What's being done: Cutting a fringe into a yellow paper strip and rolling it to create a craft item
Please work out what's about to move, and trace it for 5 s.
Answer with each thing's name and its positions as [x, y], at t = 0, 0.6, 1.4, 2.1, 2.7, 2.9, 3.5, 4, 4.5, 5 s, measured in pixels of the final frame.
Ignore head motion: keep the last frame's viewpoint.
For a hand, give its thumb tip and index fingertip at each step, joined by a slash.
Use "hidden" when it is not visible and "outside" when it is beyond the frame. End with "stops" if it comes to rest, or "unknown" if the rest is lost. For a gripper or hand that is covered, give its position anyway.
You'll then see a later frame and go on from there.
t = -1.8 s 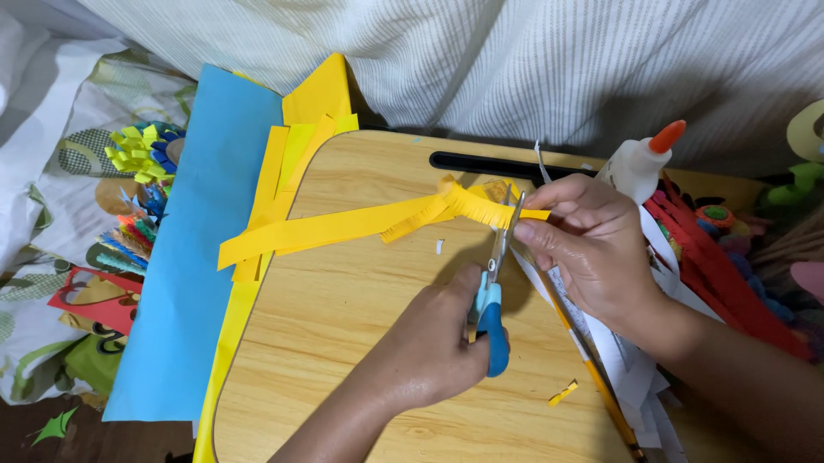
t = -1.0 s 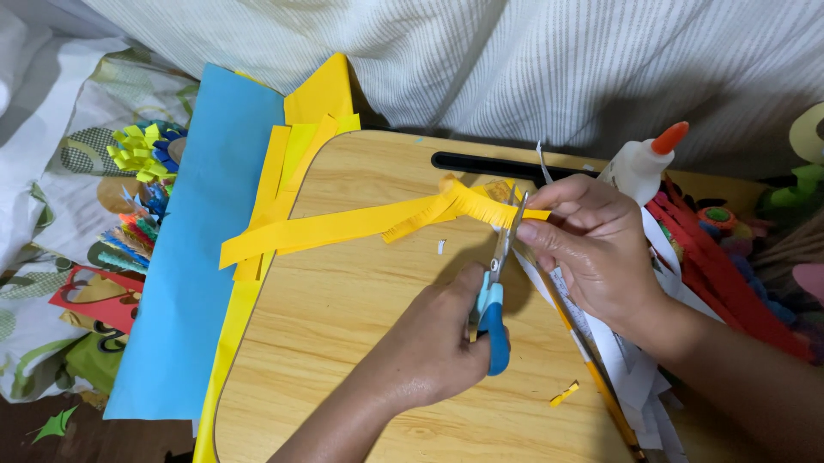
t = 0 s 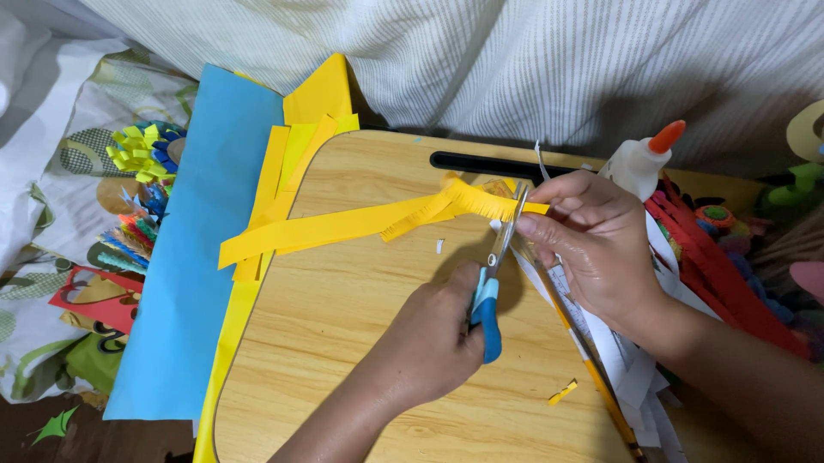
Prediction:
left hand: [472, 326]/[479, 308] [483, 334]/[485, 315] [488, 335]/[485, 316] [481, 333]/[479, 311] [478, 331]/[484, 317] [484, 333]/[478, 312] [480, 333]/[479, 323] [474, 327]/[478, 309] stops
right hand: [519, 223]/[532, 203] [518, 226]/[529, 207] [518, 228]/[528, 209] [518, 225]/[530, 206] [520, 223]/[530, 206] [519, 225]/[532, 205] [519, 226]/[530, 206] [518, 225]/[530, 207] [517, 223]/[527, 205] [519, 214]/[526, 219]

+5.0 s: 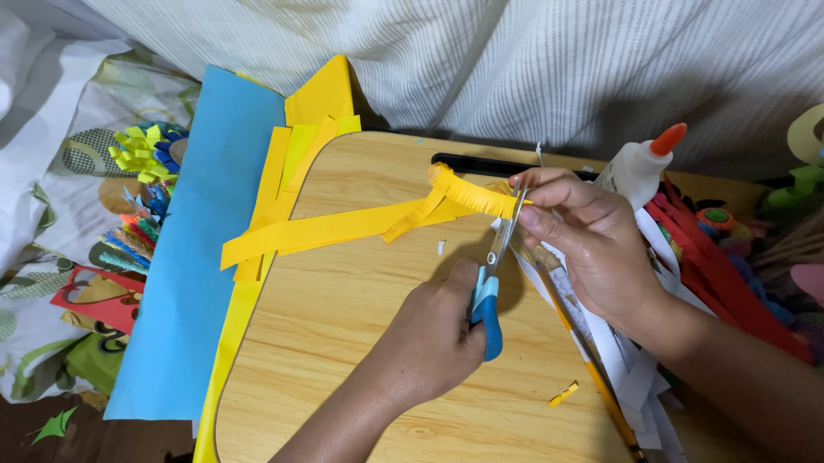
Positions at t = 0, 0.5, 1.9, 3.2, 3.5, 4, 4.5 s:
left hand: [473, 327]/[474, 305] [478, 333]/[476, 315] [482, 335]/[476, 323] [459, 345]/[471, 315] [461, 344]/[471, 318] [461, 344]/[471, 320] [457, 336]/[472, 322]
right hand: [521, 215]/[528, 220] [517, 221]/[523, 232] [516, 228]/[524, 225] [528, 249]/[513, 226] [529, 245]/[516, 223] [529, 246]/[512, 220] [526, 245]/[513, 216]

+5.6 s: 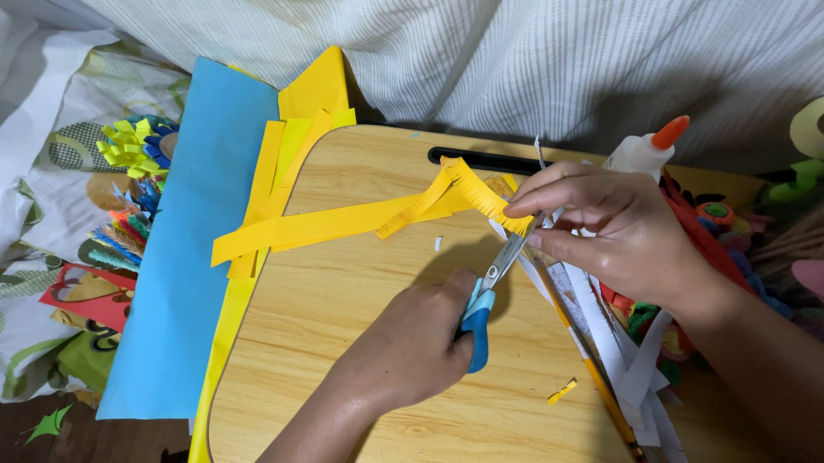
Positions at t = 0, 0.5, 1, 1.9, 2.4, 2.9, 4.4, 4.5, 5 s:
blue-handled scissors: [487, 283] [486, 284] [486, 284] [478, 327] stops
fringed yellow paper strip: [469, 184] [468, 184] [468, 184] [467, 182] [482, 267] [486, 264] [471, 257] [475, 253] [486, 261]
left hand: [455, 335]/[468, 320] [459, 340]/[470, 314] [455, 336]/[470, 320] [451, 354]/[457, 314] [473, 274]/[467, 286] [474, 266]/[467, 271] [449, 250]/[438, 282] [453, 257]/[422, 292] [476, 274]/[463, 291]
right hand: [529, 240]/[513, 212] [527, 242]/[512, 212] [527, 242]/[512, 212] [524, 226]/[523, 210] [509, 274]/[496, 215] [490, 274]/[484, 266] [506, 246]/[507, 246] [511, 241]/[509, 240] [502, 255]/[502, 257]

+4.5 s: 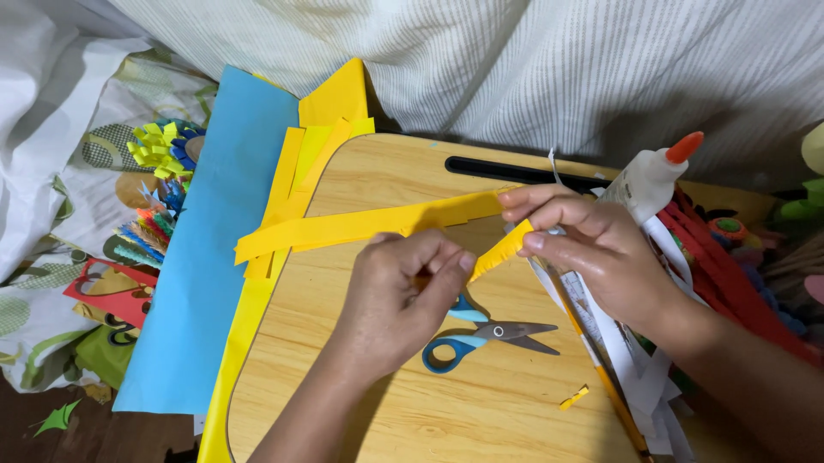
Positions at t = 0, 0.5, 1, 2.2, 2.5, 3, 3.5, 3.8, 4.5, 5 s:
fringed yellow paper strip: [493, 256] [503, 264] [501, 273] [499, 266] [502, 263] stops
left hand: [473, 258]/[444, 290] [493, 276]/[481, 292] [494, 270]/[482, 288] [492, 263]/[479, 281] [491, 266]/[478, 283] [493, 265]/[481, 282] [492, 263]/[480, 282] [495, 264]/[479, 284] stops
right hand: [527, 246]/[526, 245] [518, 259]/[518, 261] [512, 274]/[493, 271] [517, 258]/[504, 267] [504, 275]/[490, 269] [510, 268]/[493, 267] [508, 278]/[490, 267] [512, 262]/[498, 260] [509, 270]/[496, 271] [513, 266]/[494, 255]

